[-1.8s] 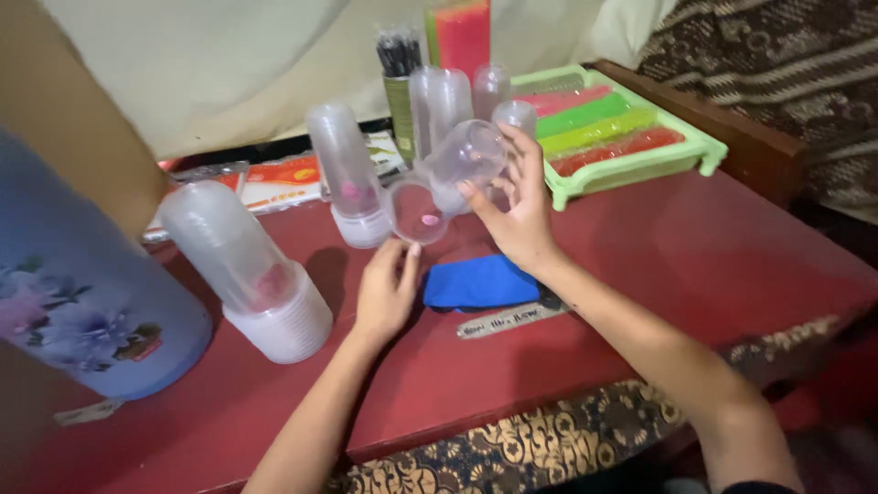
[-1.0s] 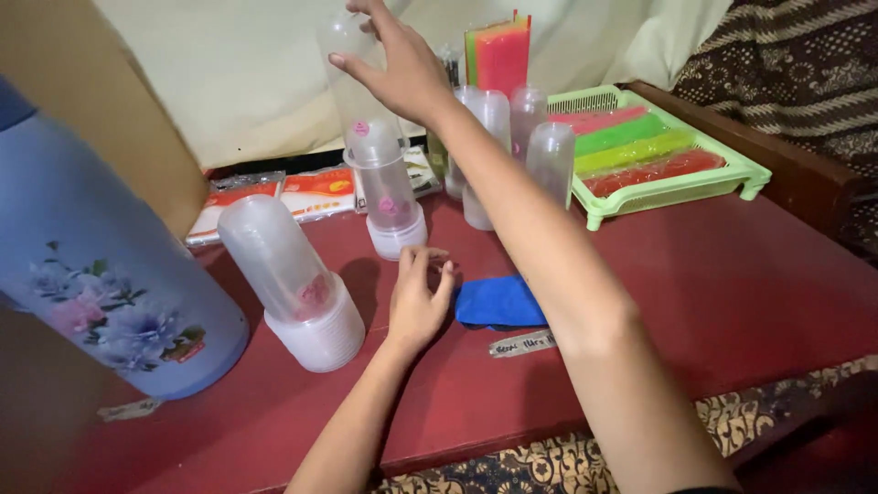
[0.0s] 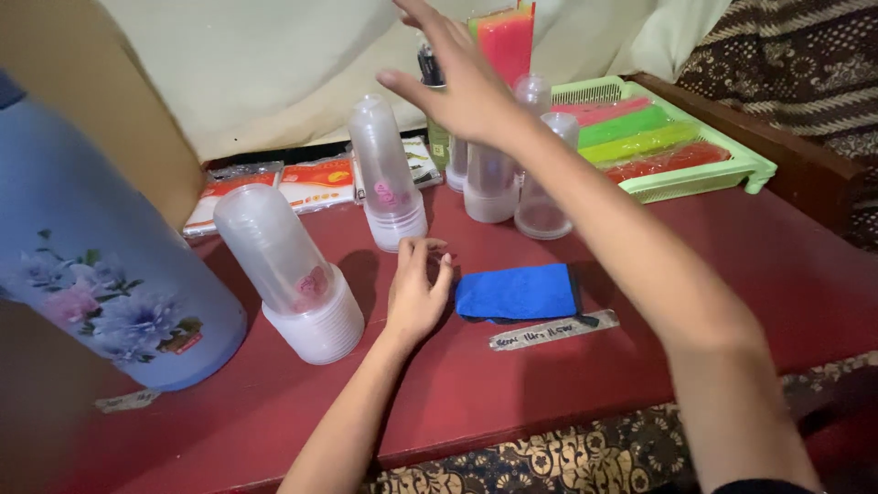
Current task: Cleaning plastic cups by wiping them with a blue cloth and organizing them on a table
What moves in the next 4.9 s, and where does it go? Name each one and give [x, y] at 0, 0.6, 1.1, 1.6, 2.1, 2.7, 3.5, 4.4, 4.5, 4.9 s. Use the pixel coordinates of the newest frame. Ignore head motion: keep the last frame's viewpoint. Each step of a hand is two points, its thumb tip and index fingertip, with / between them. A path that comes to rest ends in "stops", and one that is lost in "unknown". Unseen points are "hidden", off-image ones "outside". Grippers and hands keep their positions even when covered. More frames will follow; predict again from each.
short stack of clear plastic cups: [549, 178] [549, 178] [558, 175] [496, 212] [498, 220] [498, 219] [494, 218] stops
left hand: [446, 258]/[444, 249] [445, 260]/[443, 247] [454, 258]/[438, 236] [481, 268]/[428, 222] [471, 268]/[432, 226] [461, 262]/[429, 229] [435, 244]/[455, 246] [408, 239]/[467, 252] stops
right hand: [387, 76]/[401, 1] [546, 176]/[596, 131] [541, 177]/[580, 153] [497, 210]/[509, 183] [500, 207]/[511, 199] [501, 205]/[513, 200] [498, 205]/[518, 198] [516, 201]/[534, 173] stops

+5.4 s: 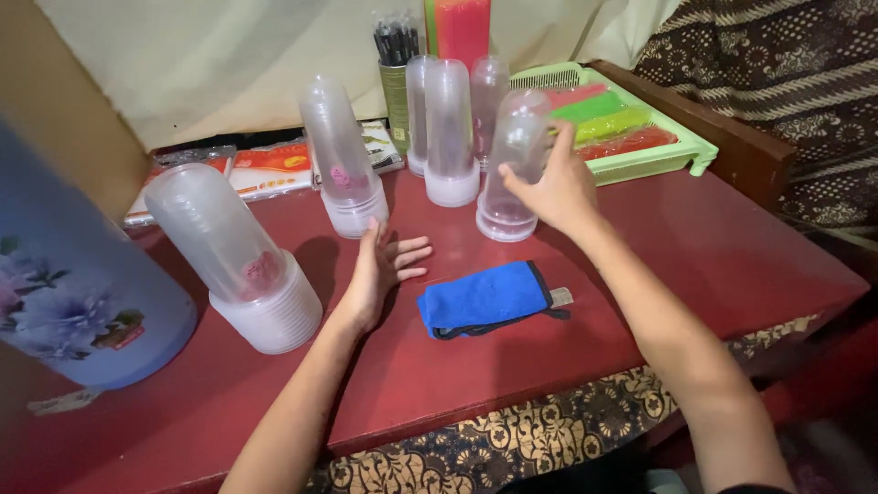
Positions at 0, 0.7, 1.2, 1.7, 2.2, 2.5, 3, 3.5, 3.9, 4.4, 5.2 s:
clear plastic cup with pink sticker: [336, 140] [336, 140] [334, 141] [334, 140] [333, 140] [327, 110] [363, 89] [393, 186] [347, 186] [326, 215] [327, 215]
left hand: [372, 220]/[392, 224] [392, 243]/[369, 221] [393, 248]/[359, 217] [395, 252]/[359, 219] [394, 253]/[358, 215] [393, 253]/[354, 210] [392, 255]/[357, 217] [398, 258]/[367, 230] [422, 261]/[404, 230] [426, 268]/[417, 244] [422, 267]/[416, 251]
right hand: [500, 170]/[549, 125] [324, 155]/[357, 90] [311, 143]/[351, 103] [310, 141]/[349, 99] [311, 140]/[350, 99] [302, 112]/[342, 71] [339, 113]/[386, 47] [382, 185]/[411, 142] [342, 193]/[365, 133] [330, 220]/[333, 157] [334, 164]/[371, 120]

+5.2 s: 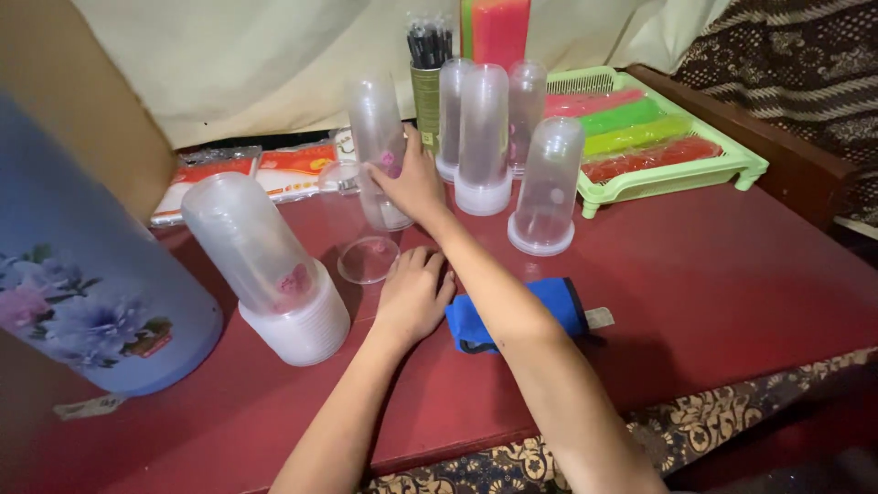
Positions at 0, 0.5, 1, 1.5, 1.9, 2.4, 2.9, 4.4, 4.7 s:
clear plastic cup with pink sticker: [379, 137] [365, 66] [339, 86] [352, 173] [360, 216] stops
short stack of clear plastic cups: [549, 187] [549, 187] [549, 187] [549, 187] [549, 187] [549, 187] [549, 187] [488, 210] [474, 202]
clear plastic cup with pink sticker: hidden hidden hidden hidden hidden hidden hidden [630, 155] [481, 273]
left hand: [450, 277]/[444, 259] [453, 273]/[445, 260] [453, 274]/[446, 257] [452, 277]/[445, 260] [452, 277]/[444, 260] [452, 273]/[443, 261] [451, 275]/[444, 267] [492, 264]/[442, 235] [493, 288]/[463, 251]
right hand: [365, 169]/[403, 124] [346, 108]/[395, 57] [310, 149]/[363, 79] [352, 217]/[374, 153] [370, 183]/[376, 146] [393, 212]/[411, 159] [438, 166]/[426, 144] [660, 173]/[624, 136] [513, 254]/[460, 231]

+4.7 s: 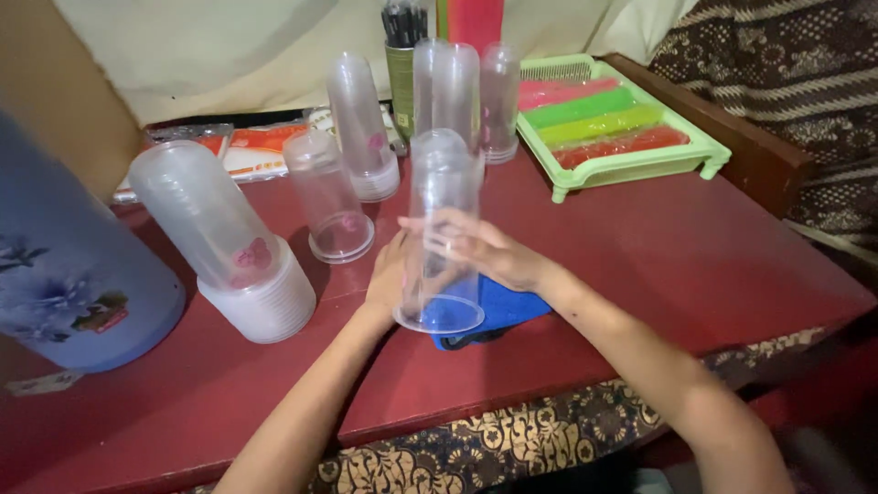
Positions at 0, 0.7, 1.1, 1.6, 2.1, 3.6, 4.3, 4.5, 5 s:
short stack of clear plastic cups: [442, 185] [516, 157] stops
clear plastic cup with pink sticker: [443, 254] [480, 186] [459, 205] [419, 229] [408, 261] [380, 251] [411, 273] [405, 268] [412, 276]
folded blue cloth: [494, 307] [494, 307] [494, 307] [494, 307] [481, 307] [436, 238] [448, 239] [408, 309] [424, 273]
left hand: [460, 271]/[432, 234] [467, 278]/[424, 216] [456, 255]/[374, 182] [368, 206]/[400, 196] [376, 207]/[424, 206] [341, 198]/[406, 199] [383, 204]/[414, 207] [375, 200]/[431, 228] [400, 216]/[437, 226]
right hand: [473, 234]/[425, 212] [489, 180]/[477, 173] [463, 224]/[469, 181] [437, 268]/[427, 215] [501, 350]/[471, 291] [442, 272]/[424, 218] [460, 254]/[436, 230] [441, 312]/[403, 304] [452, 284]/[416, 270]

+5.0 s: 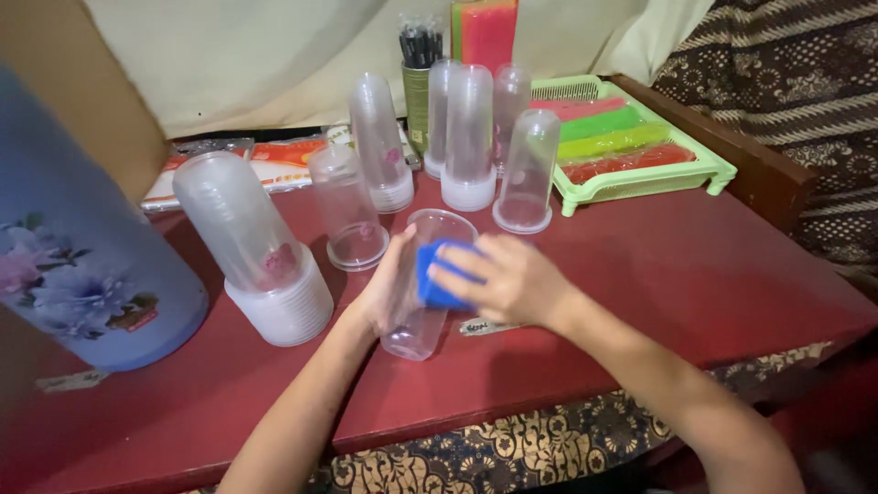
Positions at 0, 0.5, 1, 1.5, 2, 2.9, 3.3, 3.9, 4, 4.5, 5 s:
clear plastic cup with pink sticker: [427, 284] [430, 288] [425, 287] [433, 283] [428, 288] [416, 289] [420, 280] [413, 280] [419, 281] [420, 273] [423, 264]
folded blue cloth: [450, 274] [476, 241] [468, 248] [445, 286] [441, 322] [463, 259] [437, 322] [464, 253] [457, 260] [445, 281] [437, 304]
left hand: [417, 226]/[450, 237] [418, 233]/[448, 246] [401, 226]/[449, 245] [408, 223]/[436, 240] [394, 220]/[431, 231] [403, 229]/[442, 232] [396, 223]/[442, 244] [395, 221]/[432, 232] [403, 219]/[441, 232] [404, 214]/[443, 236] [398, 221]/[439, 235]
right hand: [467, 290]/[434, 276] [480, 266]/[452, 240] [468, 272]/[446, 245] [465, 310]/[430, 292] [453, 327]/[424, 323] [459, 287]/[440, 256] [460, 347]/[417, 323] [461, 278]/[443, 243] [457, 284]/[439, 251] [446, 300]/[424, 275] [448, 327]/[416, 305]

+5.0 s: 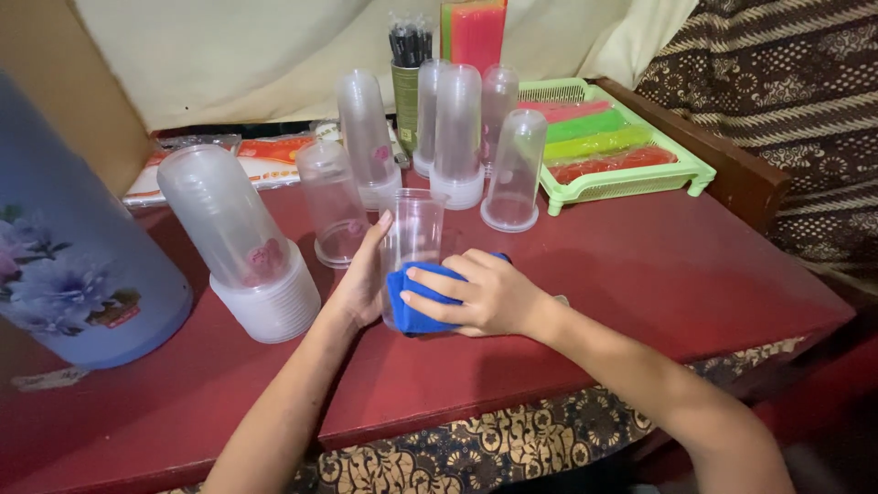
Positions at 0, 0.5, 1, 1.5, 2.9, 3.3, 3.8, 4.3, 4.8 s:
clear plastic cup with pink sticker: [413, 261] [416, 264] [417, 274] [425, 273] [424, 242] [444, 249] [453, 260] [406, 233] [364, 230]
folded blue cloth: [427, 298] [430, 292] [442, 264] [475, 231] [454, 272] [445, 288] [470, 236] [466, 242] [452, 273]
left hand: [389, 217]/[429, 232] [389, 210]/[436, 227] [396, 220]/[432, 240] [430, 238]/[419, 223] [427, 250]/[383, 213] [429, 250]/[419, 220] [455, 267]/[433, 227] [434, 240]/[367, 204] [346, 208]/[324, 204]
right hand: [438, 322]/[406, 300] [445, 322]/[410, 297] [448, 296]/[422, 262] [472, 248]/[464, 212] [451, 309]/[436, 273] [457, 331]/[434, 303] [465, 253]/[443, 228] [464, 264]/[451, 230] [456, 312]/[451, 276]

